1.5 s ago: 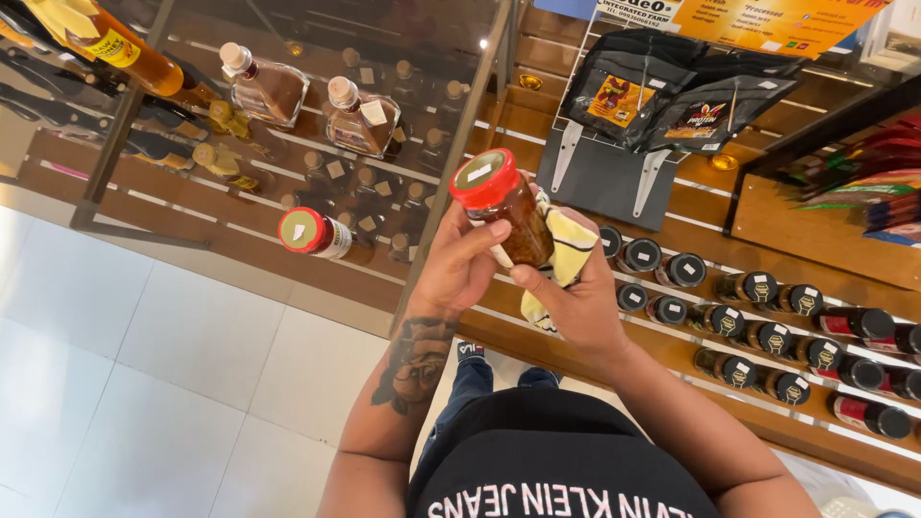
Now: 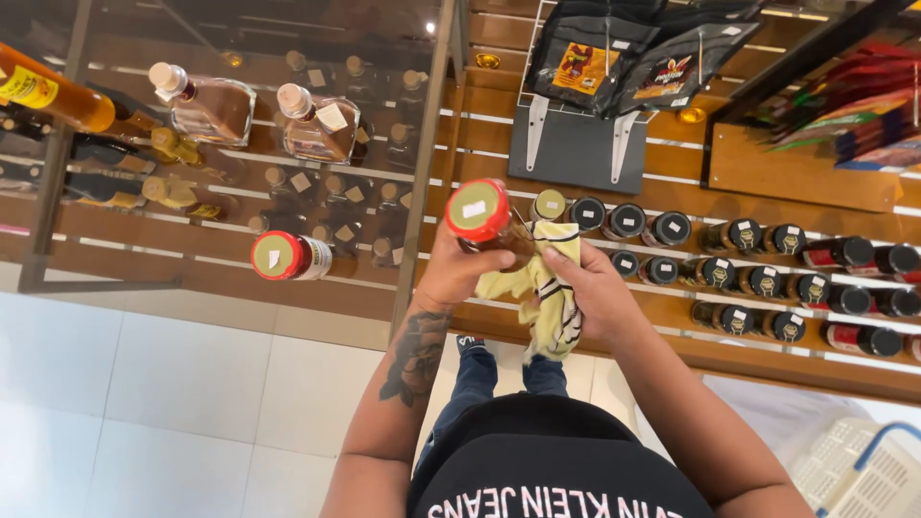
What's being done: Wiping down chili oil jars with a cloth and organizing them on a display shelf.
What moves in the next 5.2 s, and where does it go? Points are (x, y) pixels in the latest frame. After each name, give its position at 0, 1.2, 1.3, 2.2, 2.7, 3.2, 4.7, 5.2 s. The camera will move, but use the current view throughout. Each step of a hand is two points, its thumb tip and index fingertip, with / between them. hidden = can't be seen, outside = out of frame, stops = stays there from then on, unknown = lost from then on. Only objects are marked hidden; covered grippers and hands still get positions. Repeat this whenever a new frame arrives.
yellow striped cloth: (547, 292) (549, 276) (546, 274) (551, 258) (554, 251) (566, 248) (575, 241) (586, 240)
amber sauce jar with red-rimmed gold lid: (489, 226) (524, 270) (521, 269) (519, 234) (525, 235) (532, 236) (538, 239) (553, 238)
chili oil jar with red-rimmed black lid: hidden (475, 229) (475, 229) (477, 232) (479, 241) (480, 245) stops
left hand: (514, 263)/(493, 193) (536, 299)/(513, 241) (526, 298)/(505, 241) (494, 251)/(466, 227) (503, 256)/(463, 230) (500, 278)/(474, 236) stops
right hand: (548, 255)/(544, 245) (531, 294)/(528, 249) (528, 289)/(524, 245) (522, 244)/(529, 207) (530, 244)/(534, 205) (542, 239)/(543, 203) (563, 251)/(539, 209) (591, 240)/(560, 199)

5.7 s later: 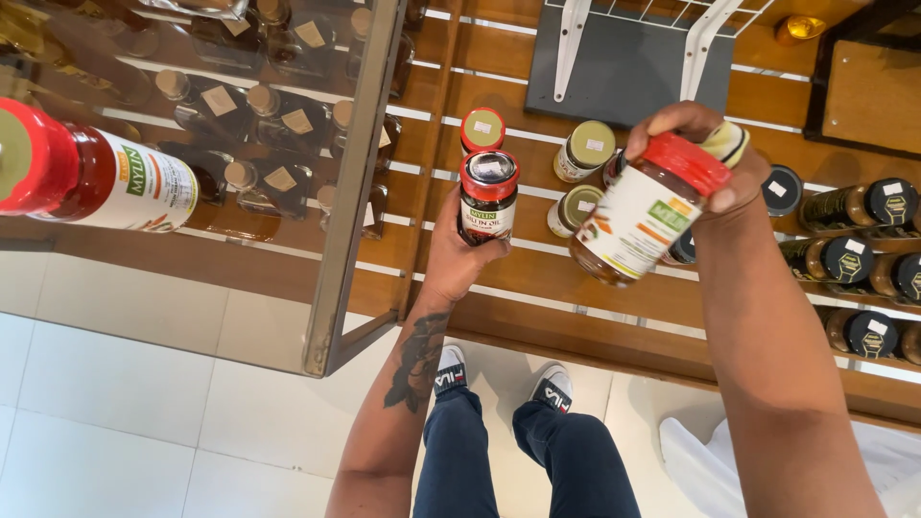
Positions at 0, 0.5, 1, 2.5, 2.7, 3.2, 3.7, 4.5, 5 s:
yellow striped cloth: (724, 144) (620, 202) (612, 203) (585, 177) (572, 180) (542, 197) (537, 200) (557, 216) (476, 247)
amber sauce jar with red-rimmed gold lid: (645, 209) (568, 200) (563, 200) (533, 191) (528, 192) (510, 206) (509, 207) (475, 210) (475, 210)
chili oil jar with red-rimmed black lid: (488, 196) (472, 197) (473, 191) (473, 191) (473, 191) (467, 197) (472, 193) (434, 186) (434, 186)
left hand: (503, 250)/(481, 184) (499, 229)/(464, 182) (473, 255)/(445, 227) (479, 244)/(447, 212) (479, 231)/(434, 193) (491, 222)/(457, 176) (491, 219)/(449, 170) (479, 285)/(455, 246) (407, 298)/(390, 264)
right hand: (716, 208)/(657, 125) (592, 230)/(575, 155) (582, 238)/(559, 168) (553, 214)/(542, 152) (547, 218)/(534, 160) (533, 227)/(505, 184) (530, 229)/(502, 188) (541, 207)/(547, 170) (446, 236)/(454, 200)

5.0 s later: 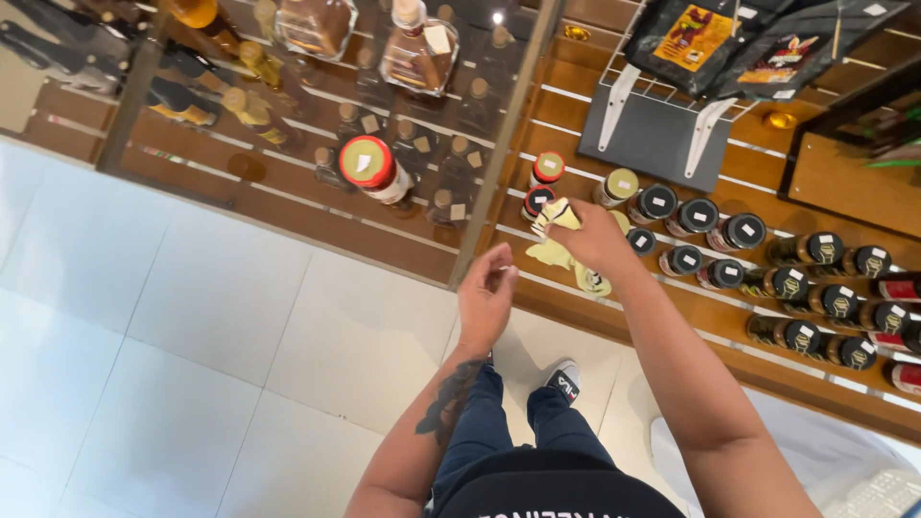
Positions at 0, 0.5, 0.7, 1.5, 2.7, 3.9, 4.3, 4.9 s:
yellow striped cloth: (564, 245) (482, 231) (484, 226) (598, 214) (653, 188) (659, 226) (634, 241) (653, 222)
chili oil jar with red-rimmed gold lid: (377, 170) (377, 171) (390, 161) (545, 196) (546, 193) (556, 214) (585, 217) (605, 172)
left hand: (515, 271)/(507, 247) (422, 188)/(350, 151) (434, 185)/(385, 155) (572, 252)/(511, 188) (512, 203)/(540, 171) (575, 265)/(547, 182) (598, 259)/(568, 179) (626, 224)/(598, 146)
right hand: (547, 233)/(551, 211) (455, 227)/(448, 192) (461, 218)/(454, 176) (552, 198)/(559, 137) (655, 176)/(682, 112) (631, 202)/(640, 167) (591, 235)/(613, 185) (634, 212)/(644, 156)

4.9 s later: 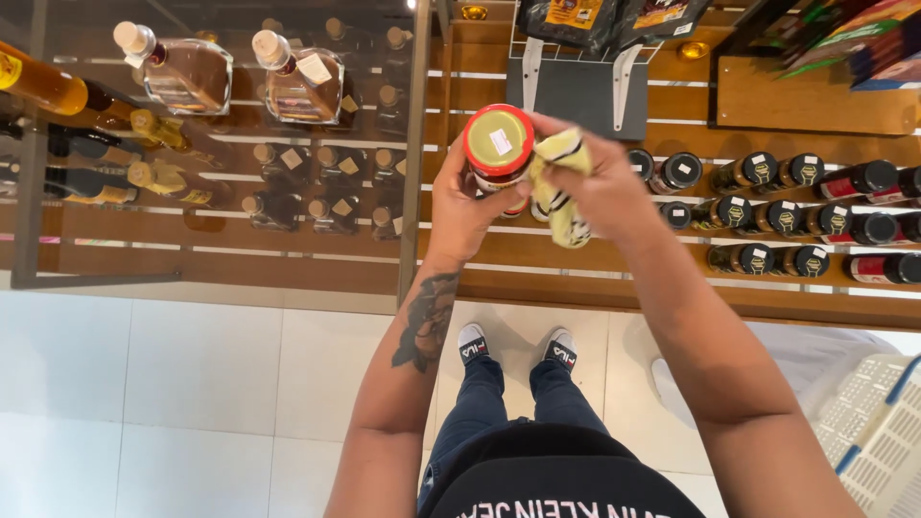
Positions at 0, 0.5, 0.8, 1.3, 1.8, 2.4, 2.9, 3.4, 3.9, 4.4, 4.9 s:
yellow striped cloth: (561, 184) (594, 190) (599, 198) (593, 152) (557, 149) (529, 159) (526, 154) (546, 163) (543, 190) (579, 206) (578, 250)
chili oil jar with red-rimmed gold lid: (498, 151) (546, 187) (562, 199) (563, 153) (535, 153) (518, 166) (516, 160) (516, 161) (512, 154) stops
left hand: (539, 192)/(490, 123) (569, 214)/(544, 155) (582, 221)/(559, 167) (530, 224)/(506, 211) (524, 205)/(505, 207) (519, 207)/(500, 208) (516, 208)/(497, 211) (518, 204)/(502, 204) (515, 205)/(500, 204) (503, 234)/(491, 235) (551, 260)/(547, 252)
right hand: (542, 180)/(531, 123) (560, 220)/(557, 150) (573, 218)/(577, 164) (572, 172)/(576, 123) (543, 169)/(544, 124) (529, 177)/(516, 139) (522, 170)/(517, 136) (542, 170)/(532, 162) (538, 198)/(529, 186) (555, 183)/(552, 175) (585, 229)/(582, 224)

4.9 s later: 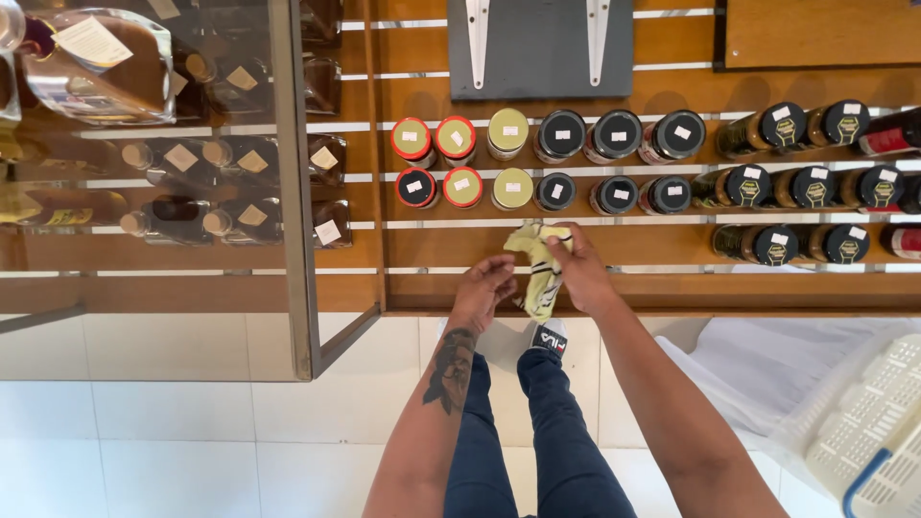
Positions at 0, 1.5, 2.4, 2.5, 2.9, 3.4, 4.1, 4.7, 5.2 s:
yellow striped cloth: (538, 265) (542, 245) (478, 235) (467, 234) (482, 228) (587, 229) (649, 237) (537, 231) (601, 228)
left hand: (513, 267)/(510, 256) (513, 244)/(495, 231) (462, 279)/(447, 244) (454, 284)/(435, 246) (463, 287)/(464, 241) (558, 279)/(571, 237) (607, 275)/(627, 243) (507, 279)/(517, 247) (570, 233)/(581, 194)
right hand: (545, 239)/(542, 231) (553, 260)/(546, 241) (467, 279)/(465, 243) (456, 280)/(451, 245) (479, 275)/(466, 243) (583, 278)/(574, 240) (618, 296)/(628, 247) (525, 280)/(518, 246) (583, 267)/(587, 244)

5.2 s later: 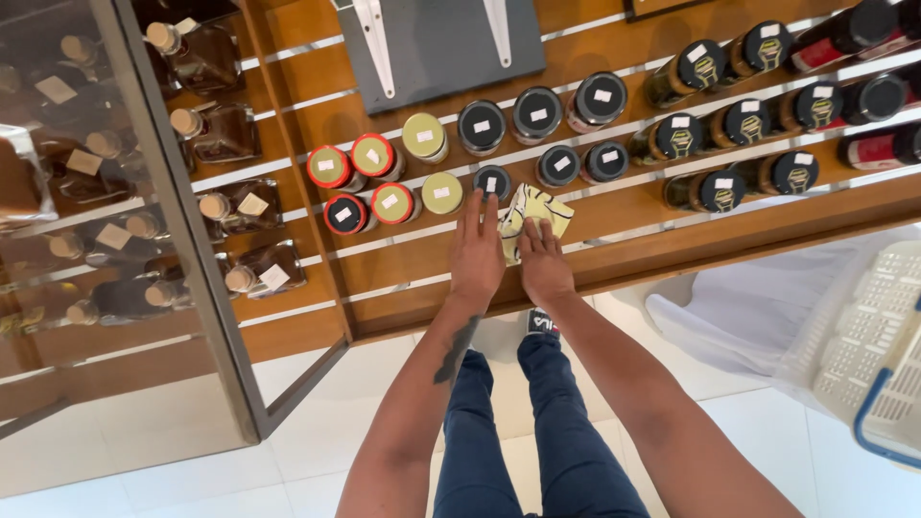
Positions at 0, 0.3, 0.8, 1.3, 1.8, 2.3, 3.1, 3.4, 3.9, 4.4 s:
yellow striped cloth: (534, 219) (554, 235) (573, 211) (534, 210) (534, 295) (558, 249) (525, 266) (541, 251) (514, 276) (534, 258)
small jar with black lid: (492, 184) (488, 188) (532, 210) (506, 256) (481, 234) (443, 218) (422, 221) (438, 212) (401, 197) (412, 213)
left hand: (495, 236)/(492, 196) (504, 195)/(498, 161) (558, 232)/(542, 190) (540, 325)/(495, 215) (541, 307)/(464, 224) (517, 292)/(409, 187) (498, 313)/(393, 190) (476, 295)/(402, 181) (438, 251)/(354, 171) (508, 311)/(387, 177)
right hand: (525, 261)/(524, 237) (563, 247)/(567, 227) (572, 242)/(569, 195) (552, 162)/(523, 182) (529, 193)/(502, 233) (554, 324)/(517, 281) (533, 274)/(487, 262) (543, 252)/(497, 254) (482, 391)/(478, 326) (531, 400)/(500, 311)

